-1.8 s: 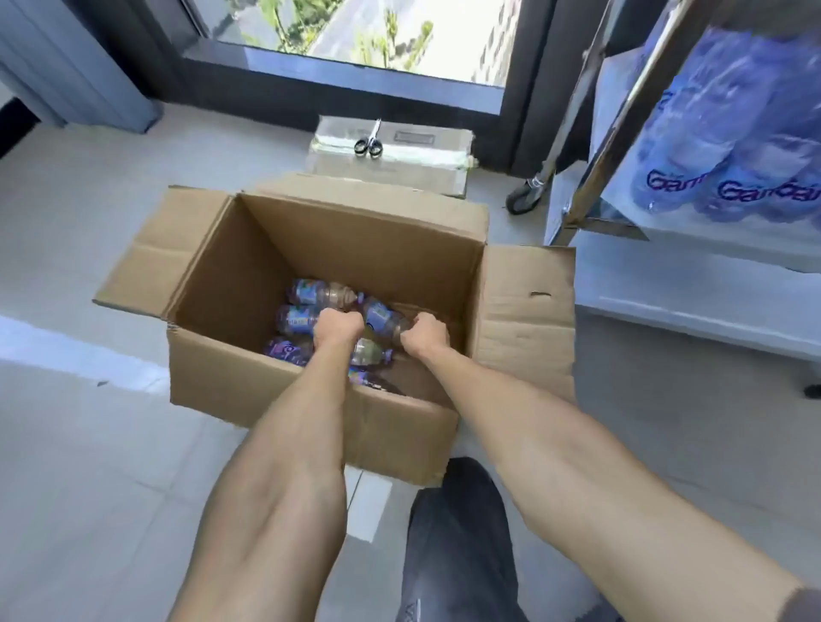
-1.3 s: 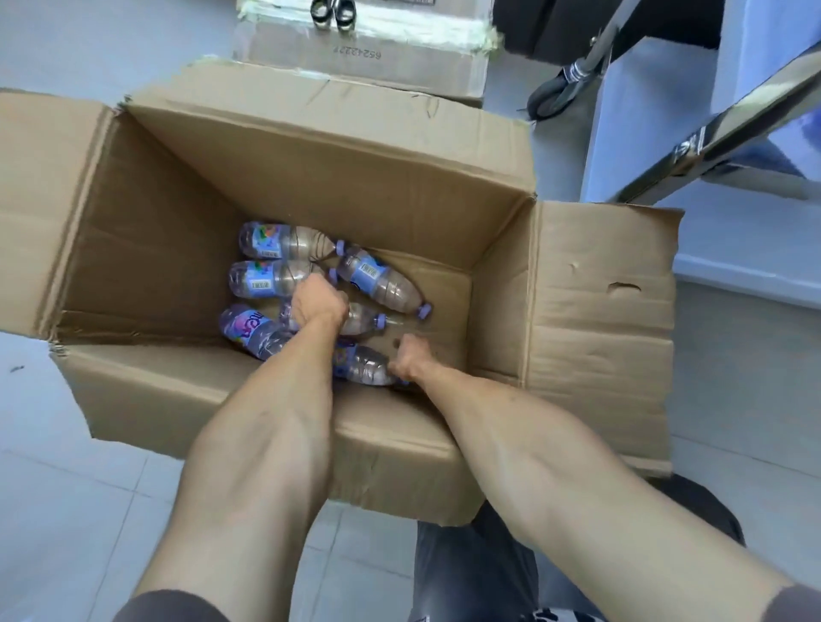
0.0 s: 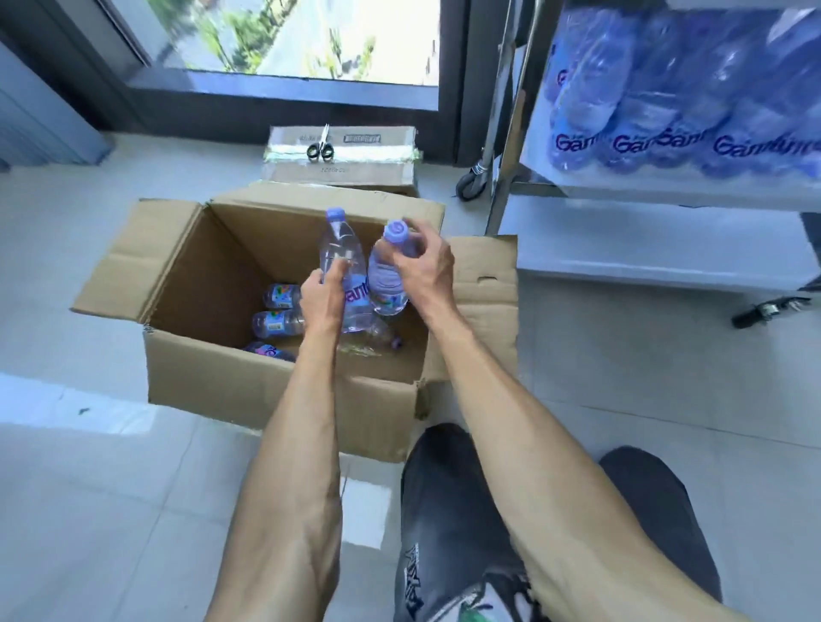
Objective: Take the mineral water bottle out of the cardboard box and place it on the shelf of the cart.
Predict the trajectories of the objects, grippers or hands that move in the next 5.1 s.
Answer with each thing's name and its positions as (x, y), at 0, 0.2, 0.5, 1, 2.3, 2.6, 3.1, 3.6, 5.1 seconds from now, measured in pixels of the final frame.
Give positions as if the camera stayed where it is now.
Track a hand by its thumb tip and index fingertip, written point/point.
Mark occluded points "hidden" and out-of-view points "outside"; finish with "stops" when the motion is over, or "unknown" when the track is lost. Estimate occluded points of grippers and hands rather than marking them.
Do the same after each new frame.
clear water bottle with blue label: (346, 272) (409, 302) (587, 435) (670, 490) (671, 494) (678, 474) (694, 474) (722, 409) outside
clear water bottle with blue label: (389, 269) (518, 298) (679, 457) (780, 522) (804, 521) (800, 520) outside outside outside
left hand: (344, 259)/(344, 285) (392, 292)/(410, 292) (578, 403)/(594, 407) (662, 455)/(675, 456) (666, 454)/(686, 462) (659, 435)/(692, 455) (709, 438)/(695, 435) (748, 392)/(711, 387) outside
right hand: (378, 246)/(397, 234) (564, 225)/(548, 247) (748, 388)/(710, 393) outside/(786, 463) (797, 434)/(748, 462) (806, 439)/(733, 452) (811, 442)/(753, 445) (817, 393)/(766, 384) outside

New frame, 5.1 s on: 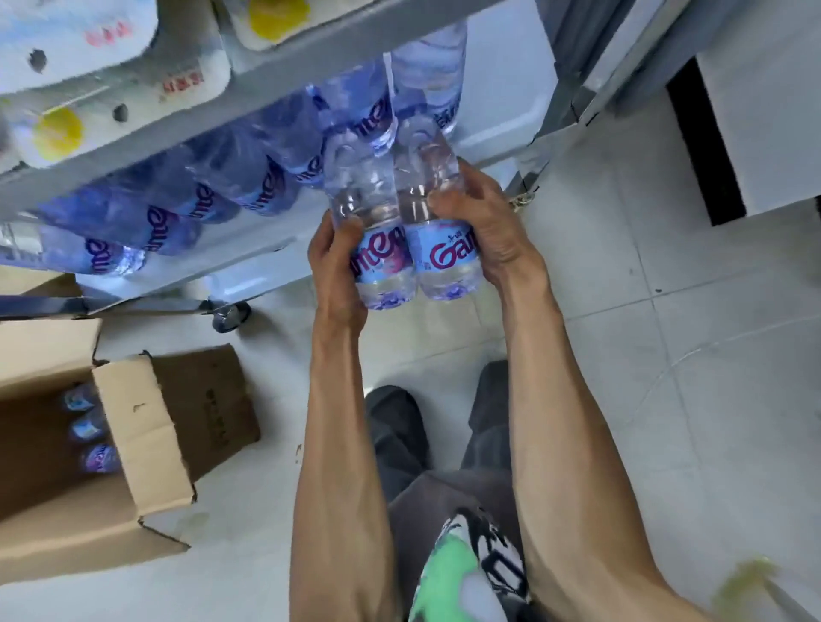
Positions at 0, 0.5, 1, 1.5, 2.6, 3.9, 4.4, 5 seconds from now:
clear water bottle with blue label: (369, 224) (445, 296) (378, 217) (356, 181) (369, 193) (357, 116) (362, 104) (359, 91)
clear water bottle with blue label: (436, 215) (509, 291) (481, 246) (438, 129) (418, 74) (435, 66) (430, 61) (431, 59)
left hand: (368, 222)/(370, 216) (453, 298)/(438, 284) (405, 232)/(374, 218) (382, 194)/(340, 173) (394, 206)/(342, 186) (378, 136)/(318, 123) (385, 156)/(324, 129) (379, 140)/(362, 158)
right hand: (420, 199)/(416, 172) (496, 296)/(493, 268) (450, 269)/(482, 211) (405, 166)/(448, 104) (394, 113)/(444, 40) (428, 130)/(449, 99) (431, 132)/(455, 87) (432, 128)/(463, 83)

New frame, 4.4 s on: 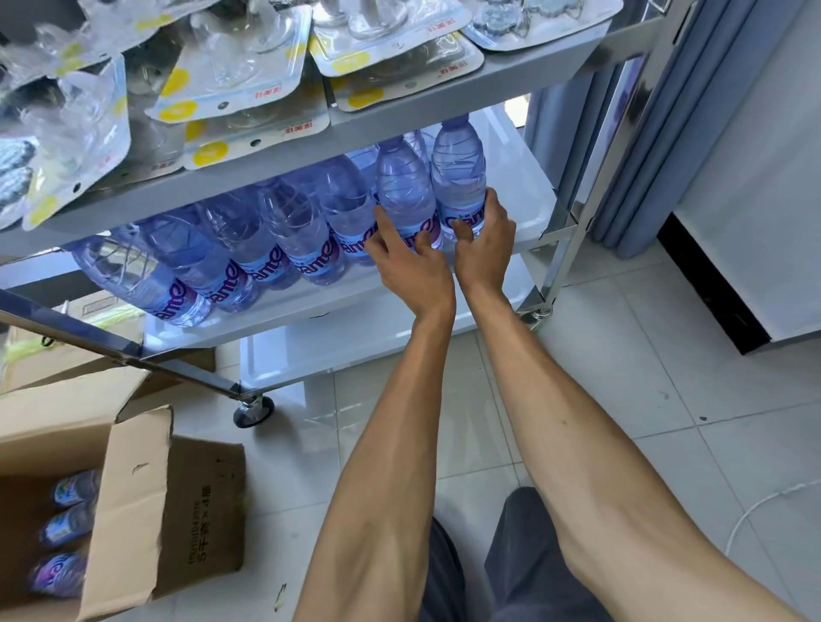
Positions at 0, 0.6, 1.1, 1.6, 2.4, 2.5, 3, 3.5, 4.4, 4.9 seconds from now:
clear water bottle with blue label: (68, 525) (68, 525) (68, 525) (68, 525) (68, 525) (68, 525) (68, 525) (68, 525) (68, 525) (131, 619)
clear water bottle with blue label: hidden hidden hidden hidden hidden hidden hidden outside outside (133, 599)
large open cardboard box: (96, 500) (96, 500) (96, 500) (96, 500) (96, 500) (96, 500) (96, 500) (96, 500) (114, 615) (90, 621)
left hand: (421, 233)/(377, 210) (417, 225)/(403, 239) (408, 217)/(403, 239) (404, 213)/(404, 246) (381, 263)/(376, 260) (369, 300)/(356, 292) (326, 456)/(316, 436) (52, 566)/(58, 555) outside outside/(109, 616)
right hand: (458, 222)/(478, 193) (459, 221)/(483, 192) (458, 221)/(483, 189) (474, 164)/(474, 158) (468, 226)/(482, 208) (468, 274)/(481, 246) (410, 411)/(407, 391) (102, 499)/(94, 484) (152, 572)/(162, 551) (179, 607)/(200, 578)

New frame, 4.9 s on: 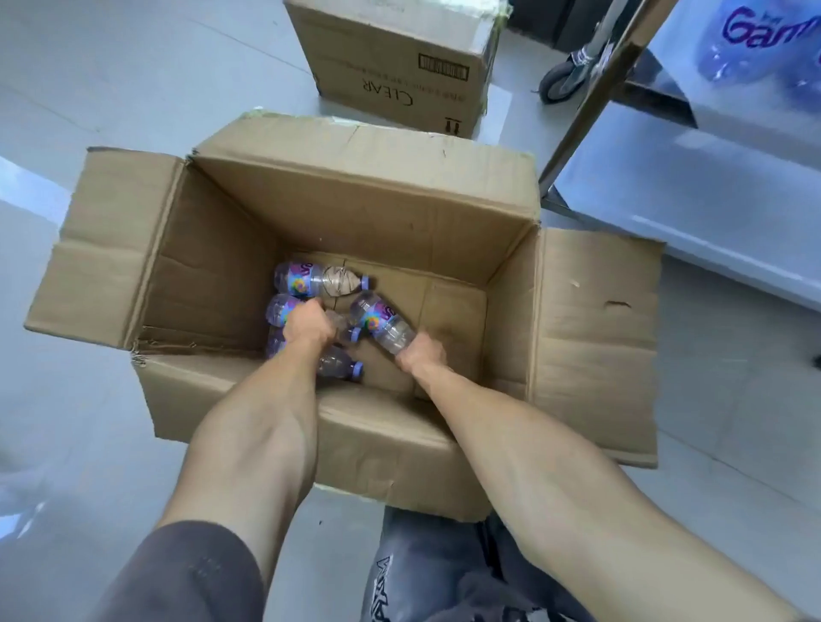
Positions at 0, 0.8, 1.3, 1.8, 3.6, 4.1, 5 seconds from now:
clear water bottle with blue label: (308, 318) (315, 325) (326, 334) (326, 336) (631, 415) outside (760, 444)
clear water bottle with blue label: (386, 326) (376, 316) (403, 322) (364, 328) outside outside outside
left hand: (327, 324)/(324, 312) (332, 323)/(333, 306) (328, 332)/(324, 310) (342, 343)/(341, 318) (807, 578)/outside outside outside
right hand: (396, 354)/(411, 341) (391, 359)/(405, 363) (396, 319)/(411, 308) (351, 350)/(370, 315) outside outside outside

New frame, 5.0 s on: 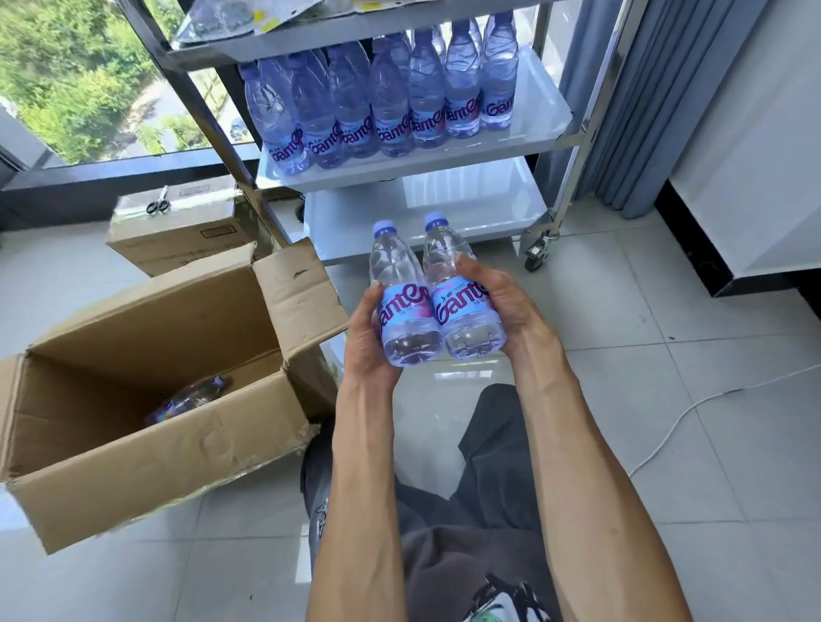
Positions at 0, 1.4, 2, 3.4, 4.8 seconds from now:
clear water bottle with blue label: (403, 298) (500, 83) (496, 72) (494, 78) (495, 79)
clear water bottle with blue label: (459, 290) (540, 104) (546, 81) (535, 71) (535, 69)
left hand: (394, 281)/(422, 284) (513, 98)/(488, 98) (505, 84)/(476, 75) (501, 105)/(474, 92) (484, 119)/(476, 118)
right hand: (444, 267)/(429, 284) (521, 113)/(540, 108) (533, 86)/(562, 77) (524, 103)/(547, 88) (534, 108)/(556, 84)

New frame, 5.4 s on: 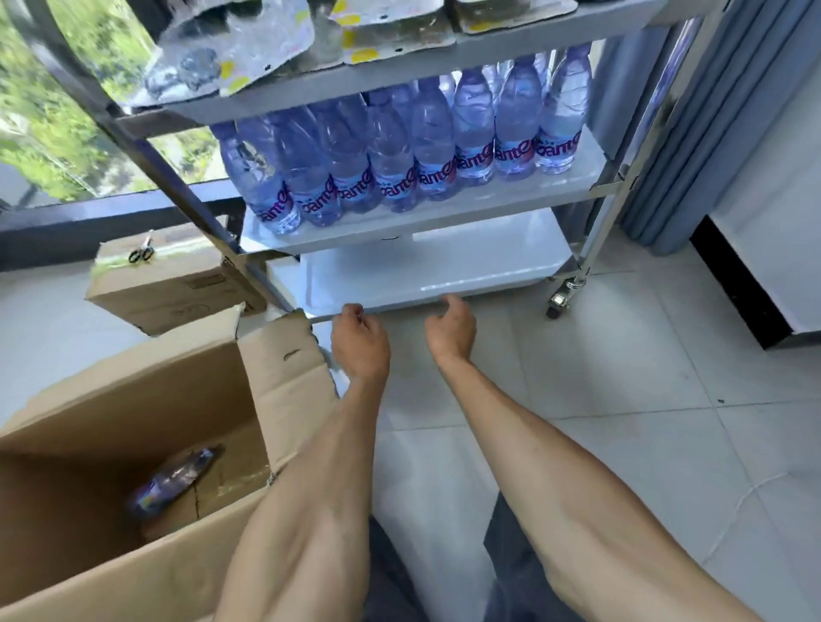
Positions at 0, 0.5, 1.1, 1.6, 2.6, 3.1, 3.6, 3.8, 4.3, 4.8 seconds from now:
clear water bottle with blue label: (173, 482) (173, 482) (187, 492) (193, 499) (255, 373) (323, 400) (394, 429) (387, 432) (424, 408) (475, 205)
clear water bottle with blue label: hidden hidden (189, 532) (180, 537) (303, 392) (387, 430) (479, 471) (484, 468) (497, 415) (563, 222)
left hand: (362, 319)/(361, 310) (166, 425)/(167, 413) (182, 477)/(171, 461) (177, 484)/(175, 469) (206, 391)/(210, 379) unknown
right hand: (440, 321)/(440, 301) (213, 362)/(201, 356) (255, 504)/(263, 491) (200, 541)/(219, 531) (334, 326)/(308, 341) unknown

